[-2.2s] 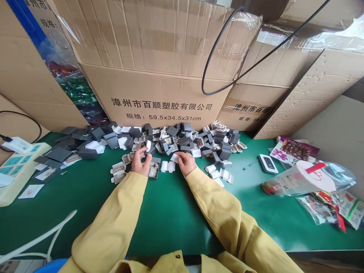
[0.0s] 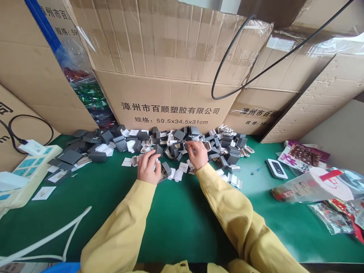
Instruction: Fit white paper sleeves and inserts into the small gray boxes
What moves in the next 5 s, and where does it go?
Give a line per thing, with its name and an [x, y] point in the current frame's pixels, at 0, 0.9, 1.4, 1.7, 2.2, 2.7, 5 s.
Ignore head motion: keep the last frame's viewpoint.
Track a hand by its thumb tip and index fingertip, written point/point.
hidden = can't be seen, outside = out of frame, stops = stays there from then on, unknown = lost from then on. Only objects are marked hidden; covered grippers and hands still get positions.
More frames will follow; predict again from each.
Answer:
left hand: [158, 161]/[160, 155] [164, 164]/[167, 161] [164, 164]/[167, 162] [165, 164]/[167, 162] [164, 164]/[167, 162] [162, 163]/[165, 157] [166, 161]/[166, 156]
right hand: [189, 145]/[184, 144] [187, 136]/[184, 133] [180, 143]/[179, 138] [186, 137]/[183, 136] [176, 133]/[177, 134] [178, 136]/[178, 140] [182, 173]/[182, 169]

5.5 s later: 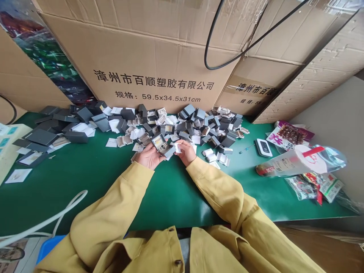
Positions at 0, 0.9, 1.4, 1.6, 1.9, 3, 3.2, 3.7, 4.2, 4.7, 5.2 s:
small gray hinged box: [163, 146] [171, 147] [170, 148] [170, 148] [169, 148] [169, 147] [168, 147] [169, 148] [163, 143] stops
white paper sleeve: [177, 148] [171, 147] [171, 146] [172, 147] [168, 150] [166, 149] [165, 150] [166, 150] [163, 146] stops
left hand: [157, 145]/[163, 137] [165, 141]/[167, 135] [164, 140]/[167, 136] [165, 140]/[167, 136] [163, 140]/[168, 136] [169, 154]/[167, 141] stops
right hand: [178, 145]/[177, 144] [173, 145]/[173, 146] [175, 145]/[176, 148] [176, 145]/[177, 150] [173, 147]/[173, 150] [169, 149]/[167, 149] [168, 150]/[166, 149] [169, 150]/[167, 148] [167, 154]/[164, 151] [166, 151]/[162, 146] [168, 149]/[164, 143]

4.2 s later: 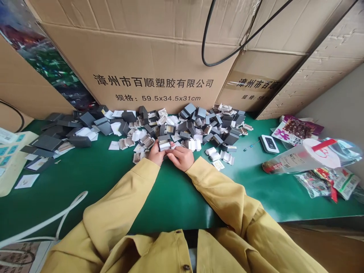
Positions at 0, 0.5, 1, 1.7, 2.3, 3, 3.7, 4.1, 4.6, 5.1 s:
right hand: [169, 153]/[166, 151] [167, 151]/[163, 146] [169, 149]/[166, 143] [168, 151]/[166, 142] [168, 151]/[166, 142] [166, 153]/[165, 141] [165, 155]/[162, 148] [162, 157]/[162, 149] stops

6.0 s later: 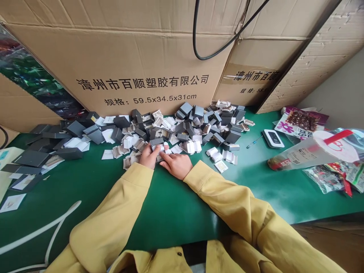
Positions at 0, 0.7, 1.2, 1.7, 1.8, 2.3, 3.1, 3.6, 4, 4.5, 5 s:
small gray hinged box: [157, 146] [165, 150] [166, 152] [167, 152] [166, 152] [158, 147] [159, 147] [162, 149] [161, 148] [159, 148] [159, 151]
left hand: [161, 145]/[161, 142] [168, 156]/[165, 144] [168, 157]/[168, 146] [171, 158]/[169, 147] [171, 158]/[169, 147] [168, 152]/[163, 143] unknown
right hand: [160, 163]/[160, 153] [167, 154]/[167, 153] [168, 154]/[168, 155] [168, 154]/[169, 156] [168, 154]/[168, 155] [163, 157]/[163, 147] [161, 161]/[160, 146] [163, 156]/[161, 146] [167, 153]/[165, 148] [162, 160]/[163, 154] [168, 156]/[167, 157]

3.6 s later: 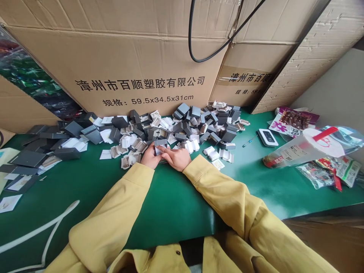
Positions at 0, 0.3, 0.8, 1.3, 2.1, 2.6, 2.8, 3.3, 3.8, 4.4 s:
small gray hinged box: [160, 148] [159, 148] [157, 147] [157, 151] [154, 156] [154, 152] [157, 152] [157, 151] [156, 151] [158, 153]
white paper sleeve: [159, 151] [159, 149] [158, 150] [158, 152] [155, 159] [154, 153] [157, 153] [157, 152] [155, 151] hidden
white folded insert: hidden hidden hidden hidden hidden [169, 140] [168, 140] [165, 141] [164, 148] [158, 147]
left hand: [168, 153]/[164, 144] [166, 152]/[162, 143] [158, 145]/[161, 141] unknown
right hand: [161, 155]/[159, 146] [165, 152]/[163, 147] [160, 159]/[162, 154] [166, 155]/[165, 156] [168, 145]/[174, 144] [172, 140]/[171, 139] [171, 139]/[169, 137] [165, 145]/[168, 140] [170, 142]/[163, 138] [166, 145]/[161, 144]

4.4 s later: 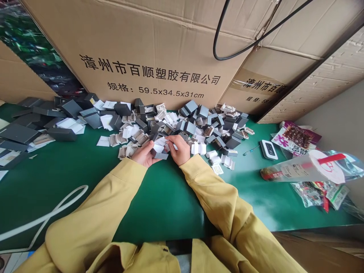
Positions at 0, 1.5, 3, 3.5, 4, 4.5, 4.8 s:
small gray hinged box: [159, 149] [160, 146] [153, 146] [153, 146] [152, 147] [145, 144] [138, 142]
white folded insert: [161, 143] [159, 141] [151, 141] [151, 142] [151, 144] [142, 139] [135, 137]
left hand: [154, 141]/[161, 139] [155, 143]/[158, 139] [155, 144]/[153, 136] [158, 145]/[154, 137] [156, 145]/[151, 138] [152, 142]/[146, 136] [146, 139]/[141, 134]
right hand: [169, 142]/[164, 140] [167, 144]/[158, 137] [166, 151]/[155, 150] [165, 152]/[154, 152] [167, 151]/[156, 151] [199, 132]/[190, 129] [167, 148]/[157, 141]

